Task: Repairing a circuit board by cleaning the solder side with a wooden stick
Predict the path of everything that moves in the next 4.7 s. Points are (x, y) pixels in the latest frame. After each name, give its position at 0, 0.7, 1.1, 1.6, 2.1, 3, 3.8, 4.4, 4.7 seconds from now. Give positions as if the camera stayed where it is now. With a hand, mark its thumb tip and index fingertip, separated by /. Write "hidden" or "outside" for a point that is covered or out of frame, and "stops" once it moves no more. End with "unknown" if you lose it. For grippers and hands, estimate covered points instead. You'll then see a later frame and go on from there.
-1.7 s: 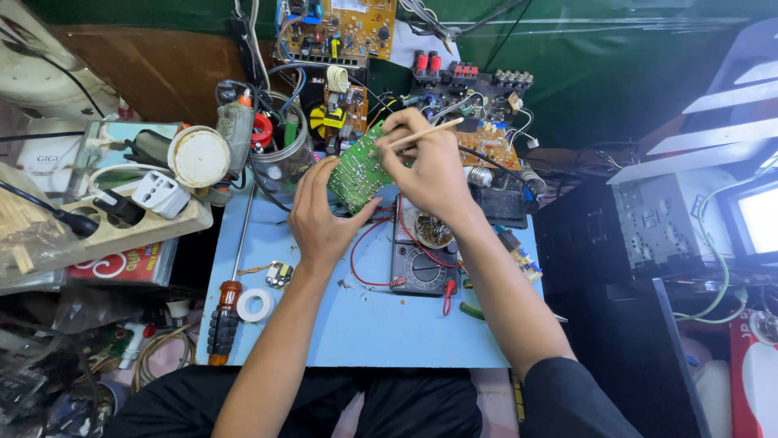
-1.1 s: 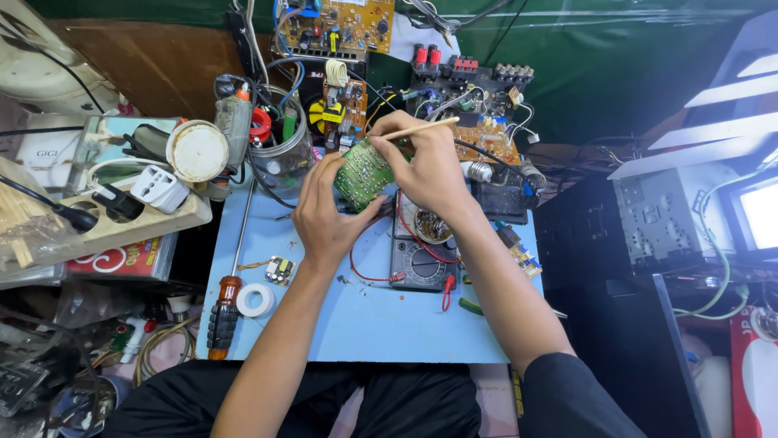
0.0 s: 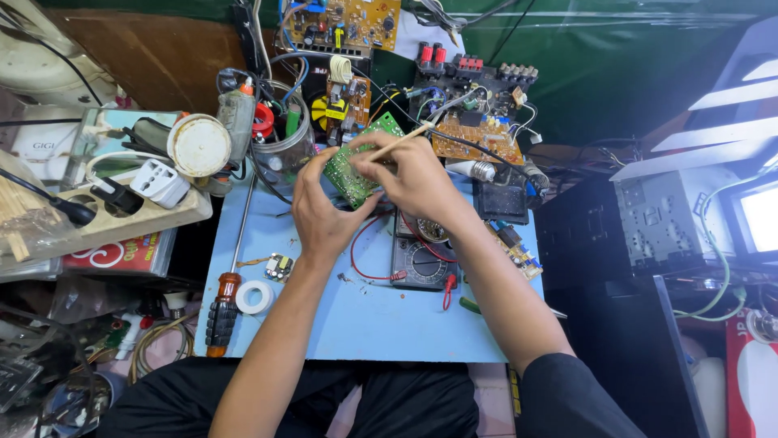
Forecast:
wooden stick: (399, 144) (399, 149) (416, 129) (407, 132) (406, 137) (389, 151) (408, 123) (414, 126) (417, 115)
left hand: (377, 189)/(328, 154) (384, 190)/(343, 161) (385, 187)/(346, 166) (385, 189)/(341, 171) stops
right hand: (359, 163)/(347, 147) (365, 166)/(359, 151) (375, 152)/(369, 140) (374, 165)/(368, 145) (365, 158)/(362, 145) (356, 162)/(344, 151) (369, 160)/(368, 152) (374, 146)/(373, 141) (376, 137)/(375, 121)

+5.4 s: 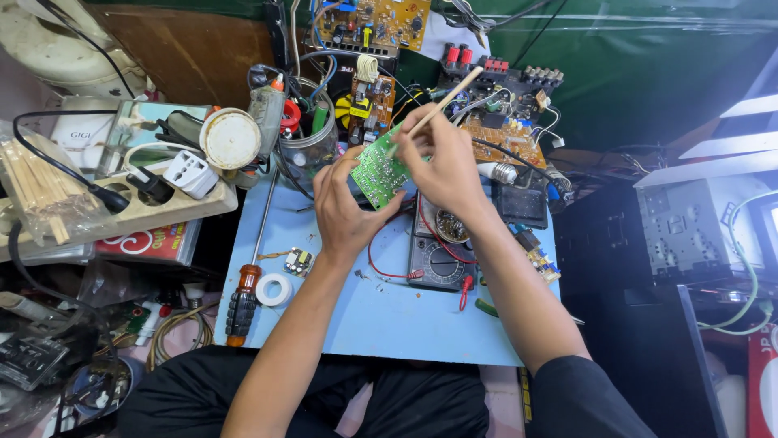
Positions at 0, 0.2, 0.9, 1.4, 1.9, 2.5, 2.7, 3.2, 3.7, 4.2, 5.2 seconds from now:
wooden stick: (439, 107) (426, 113) (431, 134) (399, 124) (431, 111) (455, 146) (454, 152) (458, 155) (449, 165) (457, 102) (448, 99)
left hand: (399, 185)/(361, 164) (400, 186)/(360, 164) (400, 188)/(355, 161) (396, 189)/(354, 160) (397, 185)/(346, 163) (400, 188)/(350, 152) (398, 183)/(357, 146) (403, 191)/(359, 136) (407, 199)/(369, 144) (398, 196)/(367, 145) (395, 190)/(362, 140)
right hand: (401, 140)/(402, 129) (388, 150)/(390, 142) (382, 151)/(377, 143) (382, 170)/(378, 163) (403, 143)/(401, 134) (436, 133)/(429, 122) (431, 131)/(422, 119) (424, 135)/(421, 123) (422, 140)/(421, 127) (415, 121)/(418, 118) (404, 128)/(408, 123)

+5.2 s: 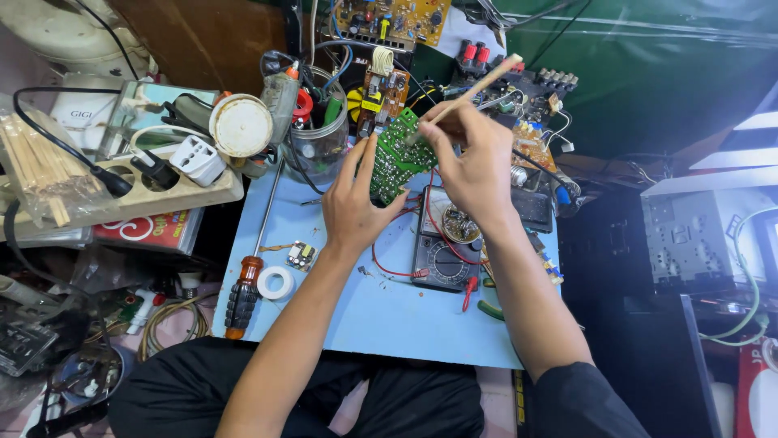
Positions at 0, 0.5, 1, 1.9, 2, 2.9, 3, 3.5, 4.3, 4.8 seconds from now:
wooden stick: (468, 96) (456, 120) (462, 125) (470, 123) (469, 117) (458, 124) (468, 123) (473, 115) (477, 105) (464, 97)
left hand: (404, 186)/(375, 134) (401, 187)/(372, 135) (402, 186)/(374, 133) (403, 184)/(373, 134) (404, 184)/(373, 135) (403, 185)/(372, 133) (407, 186)/(376, 135) (408, 188)/(393, 147) (410, 188)/(390, 149) (408, 185)/(382, 145)
right hand: (420, 124)/(425, 118) (414, 138)/(408, 133) (421, 143)/(413, 138) (420, 135)/(415, 131) (419, 135)/(414, 132) (412, 149)/(412, 144) (416, 135)/(412, 129) (430, 125)/(426, 115) (426, 124)/(425, 120) (421, 128)/(423, 112)

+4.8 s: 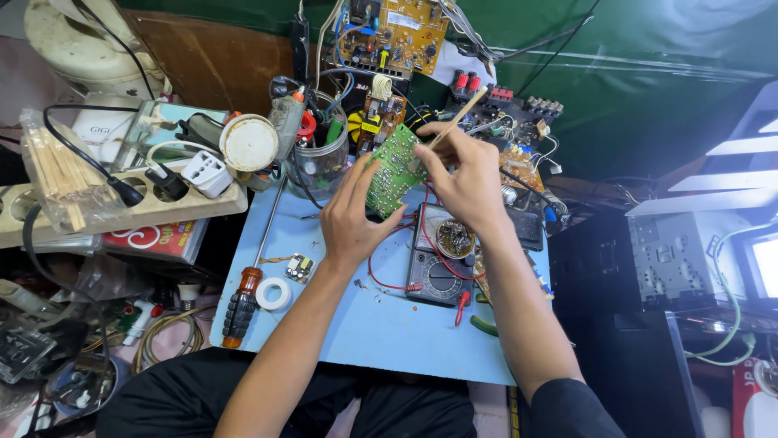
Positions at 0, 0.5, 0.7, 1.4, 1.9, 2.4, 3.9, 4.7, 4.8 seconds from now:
wooden stick: (456, 120) (472, 112) (478, 105) (490, 100) (480, 124) (479, 137) (427, 172) (415, 176) (417, 171)
left hand: (405, 200)/(381, 162) (403, 201)/(378, 158) (403, 200)/(377, 158) (403, 200)/(376, 160) (402, 199)/(372, 158) (406, 201)/(381, 163) (398, 202)/(364, 155) (398, 206)/(376, 161) (399, 204)/(376, 161)
right hand: (417, 147)/(418, 133) (428, 138)/(432, 134) (432, 136)/(438, 131) (449, 129)/(446, 130) (437, 143)/(434, 139) (432, 140)/(428, 137) (388, 181)/(377, 176) (380, 185)/(372, 183) (389, 194)/(384, 191)

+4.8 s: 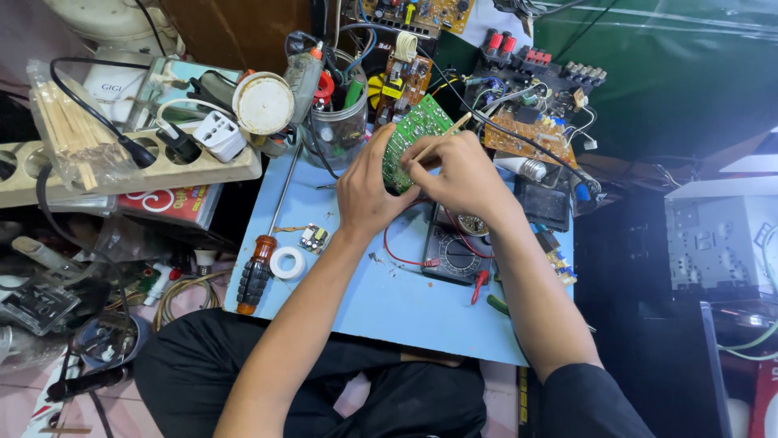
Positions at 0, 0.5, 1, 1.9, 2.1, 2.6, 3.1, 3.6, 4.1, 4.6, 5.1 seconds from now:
wooden stick: (439, 140) (446, 134) (468, 123) (481, 94) (483, 94) (521, 78) (469, 98) (476, 94) (480, 97) (480, 101) (474, 107)
left hand: (416, 176)/(394, 128) (419, 175)/(397, 128) (419, 171)/(395, 128) (417, 169)/(387, 126) (418, 169)/(388, 126) (424, 174)/(393, 128) (425, 178)/(390, 127) (425, 170)/(394, 130) (426, 169)/(394, 129) (429, 171)/(412, 140) (427, 173)/(416, 142)
right hand: (408, 164)/(403, 161) (413, 157)/(406, 154) (431, 142)/(425, 140) (431, 128)/(435, 127) (434, 127)/(436, 127) (473, 100)/(468, 97) (421, 155)/(456, 104) (429, 151)/(448, 114) (434, 147)/(448, 114) (432, 150)/(448, 114) (433, 154)/(446, 116)

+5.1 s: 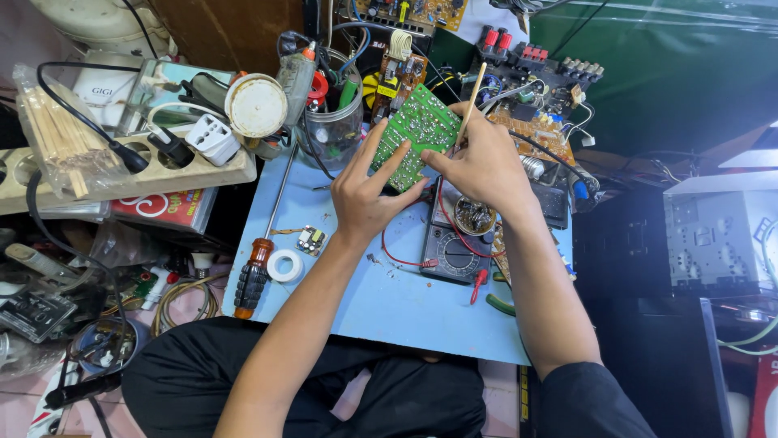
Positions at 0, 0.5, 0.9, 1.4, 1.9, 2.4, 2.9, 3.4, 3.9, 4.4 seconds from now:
wooden stick: (470, 106) (469, 107) (500, 95) (534, 99) (478, 116) (455, 128) (444, 135) (452, 127) (466, 112) (452, 124)
left hand: (424, 173)/(412, 143) (424, 172)/(408, 137) (421, 171)/(403, 139) (421, 171)/(406, 140) (426, 172)/(394, 130) (425, 173)/(373, 121) (421, 176)/(378, 122) stops
right hand: (430, 154)/(442, 116) (435, 154)/(445, 117) (448, 124)/(467, 104) (481, 103)/(474, 92) (424, 137)/(427, 126) (410, 142)/(409, 133) (405, 162)/(396, 144) (405, 145)/(404, 132) (421, 136)/(418, 121) (407, 149)/(403, 137)

